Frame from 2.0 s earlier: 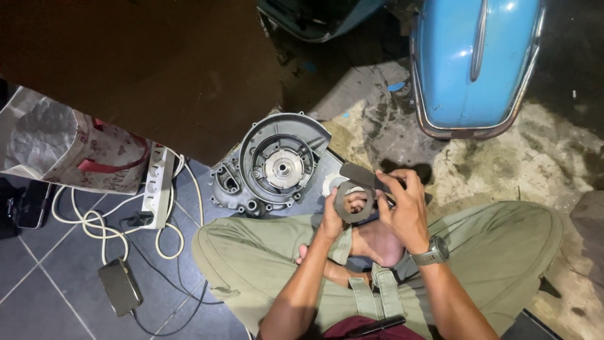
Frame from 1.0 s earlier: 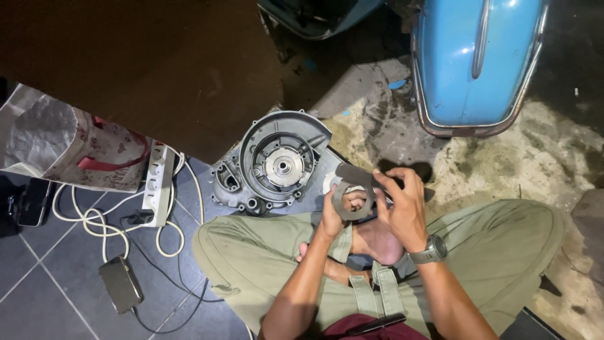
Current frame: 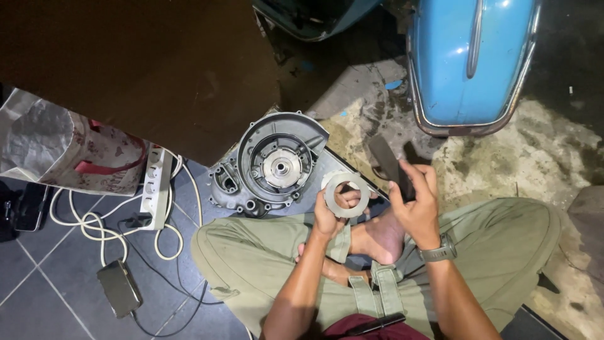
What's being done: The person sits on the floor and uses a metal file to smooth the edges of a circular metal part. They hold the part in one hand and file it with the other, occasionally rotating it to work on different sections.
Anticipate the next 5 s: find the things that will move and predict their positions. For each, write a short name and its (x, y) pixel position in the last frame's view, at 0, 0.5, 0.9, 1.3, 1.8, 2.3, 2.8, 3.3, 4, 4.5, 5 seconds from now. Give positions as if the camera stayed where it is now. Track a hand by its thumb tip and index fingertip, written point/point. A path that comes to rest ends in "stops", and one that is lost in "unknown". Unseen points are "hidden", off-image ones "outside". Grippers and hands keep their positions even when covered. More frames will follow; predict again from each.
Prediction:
flat dark metal file: (394, 173) (371, 188) (367, 198) (360, 200) (364, 192) (356, 204) (363, 192) (355, 202) (347, 211) (344, 201) (343, 206)
left hand: (324, 182)/(355, 176) (320, 180)/(349, 180) (323, 177)/(343, 189) (323, 179)/(355, 171) (323, 180)/(358, 174) (321, 175)/(357, 177) (326, 181)/(356, 185) (322, 179)/(358, 176) (309, 180)/(341, 165) (332, 179)/(329, 165) (312, 186)/(329, 165)
right hand: (393, 185)/(399, 162) (372, 202)/(369, 185) (368, 208)/(362, 196) (364, 211)/(354, 197) (368, 205)/(361, 192) (361, 214)/(351, 202) (364, 205)/(359, 191) (357, 215)/(351, 200) (346, 226)/(344, 213) (341, 217)/(340, 201) (340, 222)/(338, 207)

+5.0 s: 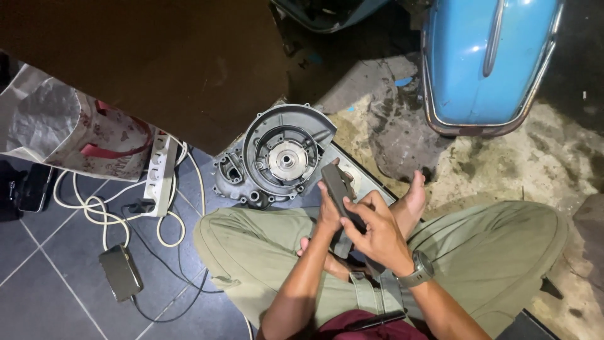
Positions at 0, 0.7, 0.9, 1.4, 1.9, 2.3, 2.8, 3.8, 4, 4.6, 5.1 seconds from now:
flat dark metal file: (348, 203) (347, 196) (349, 196) (350, 192) (355, 189) (371, 187) (364, 194) (365, 197) (367, 192) (360, 203) (370, 191)
left hand: (315, 182)/(333, 161) (344, 184)/(340, 166) (352, 213)/(330, 185) (345, 208)/(332, 186) (342, 192)/(337, 174) (318, 184)/(348, 188) (324, 176)/(355, 164) (327, 178)/(356, 168) stops
right hand: (344, 219)/(343, 204) (344, 212)/(344, 197) (344, 212)/(345, 195) (344, 209)/(346, 192) (354, 200)/(357, 179) (369, 196)/(376, 172) (360, 210)/(356, 192) (367, 211)/(359, 203) (369, 208)/(363, 199) (367, 214)/(360, 207) (368, 203)/(367, 195)

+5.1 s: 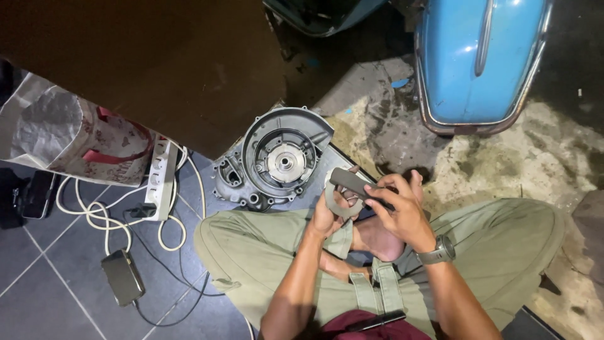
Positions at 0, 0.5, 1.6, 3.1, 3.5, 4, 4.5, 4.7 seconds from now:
flat dark metal file: (369, 191) (358, 204) (360, 201) (367, 190) (369, 189) (358, 201) (365, 190) (357, 202)
right hand: (368, 203)/(367, 196) (358, 215)/(356, 209) (360, 211)/(359, 205) (366, 202)/(364, 196) (367, 200)/(367, 194) (360, 212)/(358, 206) (365, 201)/(364, 194) (361, 213)/(358, 206)

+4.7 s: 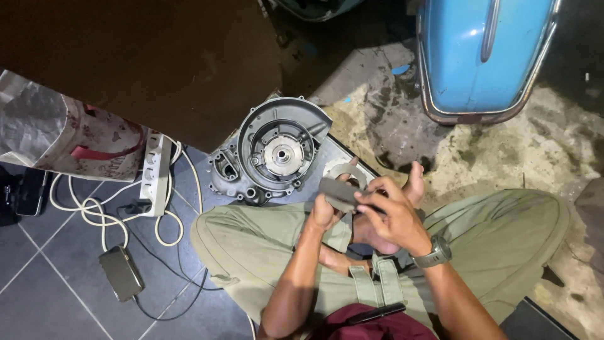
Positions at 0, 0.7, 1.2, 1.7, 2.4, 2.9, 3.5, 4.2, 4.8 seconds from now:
flat dark metal file: (357, 197) (359, 195) (359, 191) (367, 185) (369, 182) (359, 195) (366, 185) (366, 186) (358, 196)
left hand: (328, 181)/(346, 175) (325, 178)/(347, 174) (323, 172)/(351, 162) (320, 172)/(357, 163) (325, 173)/(357, 168) (327, 175)/(350, 170) (321, 169)/(357, 174) (324, 172)/(356, 164) (333, 169)/(354, 172)
right hand: (360, 208)/(358, 202) (357, 207)/(355, 199) (358, 203)/(357, 195) (367, 196)/(366, 190) (368, 194)/(367, 186) (358, 208)/(357, 197) (365, 196)/(363, 188) (367, 197)/(366, 188) (361, 208)/(358, 199)

